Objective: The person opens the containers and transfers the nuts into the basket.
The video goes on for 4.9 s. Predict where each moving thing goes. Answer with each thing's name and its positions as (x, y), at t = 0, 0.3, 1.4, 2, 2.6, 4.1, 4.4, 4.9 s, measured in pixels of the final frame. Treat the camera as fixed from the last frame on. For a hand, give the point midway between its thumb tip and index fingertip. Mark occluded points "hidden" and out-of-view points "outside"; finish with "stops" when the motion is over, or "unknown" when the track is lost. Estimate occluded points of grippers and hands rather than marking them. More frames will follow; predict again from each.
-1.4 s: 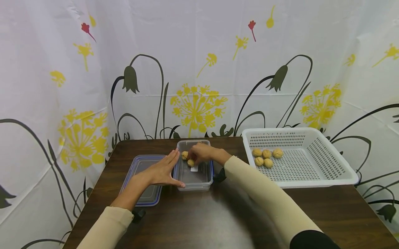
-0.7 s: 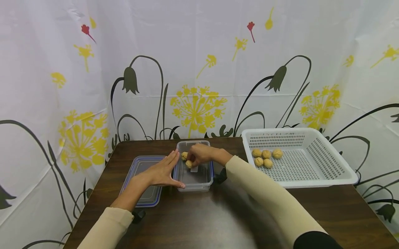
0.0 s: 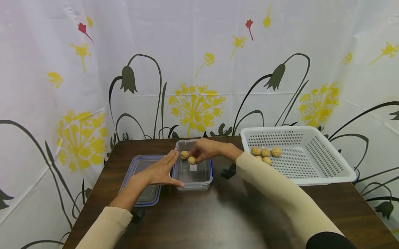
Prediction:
walnut: (192, 160) (197, 157) (237, 146) (265, 146) (274, 155) (276, 160) stops
right hand: (185, 161) (190, 158) (229, 147) (256, 147) (266, 155) (249, 145) (235, 143) (215, 142)

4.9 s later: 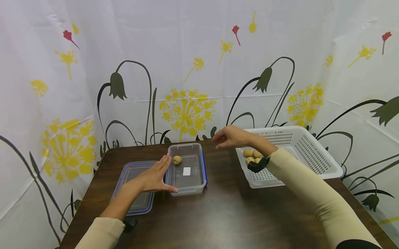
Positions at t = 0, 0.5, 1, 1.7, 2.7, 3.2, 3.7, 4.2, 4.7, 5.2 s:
walnut: (177, 160) (177, 160) (177, 160) (177, 160) (177, 168) (182, 163) (193, 158) (208, 153) (231, 146) (254, 146)
right hand: (207, 145) (187, 149) (175, 154) (170, 160) (170, 167) (175, 164) (185, 159) (201, 154) (223, 147) (245, 147)

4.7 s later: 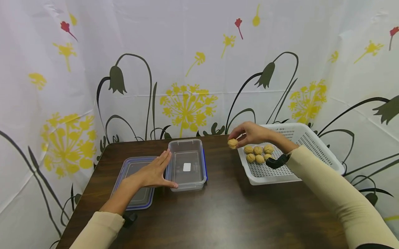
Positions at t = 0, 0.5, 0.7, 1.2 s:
walnut: (233, 143) (256, 143) (260, 145) (264, 150)
right hand: (224, 144) (246, 144) (250, 146) (255, 150)

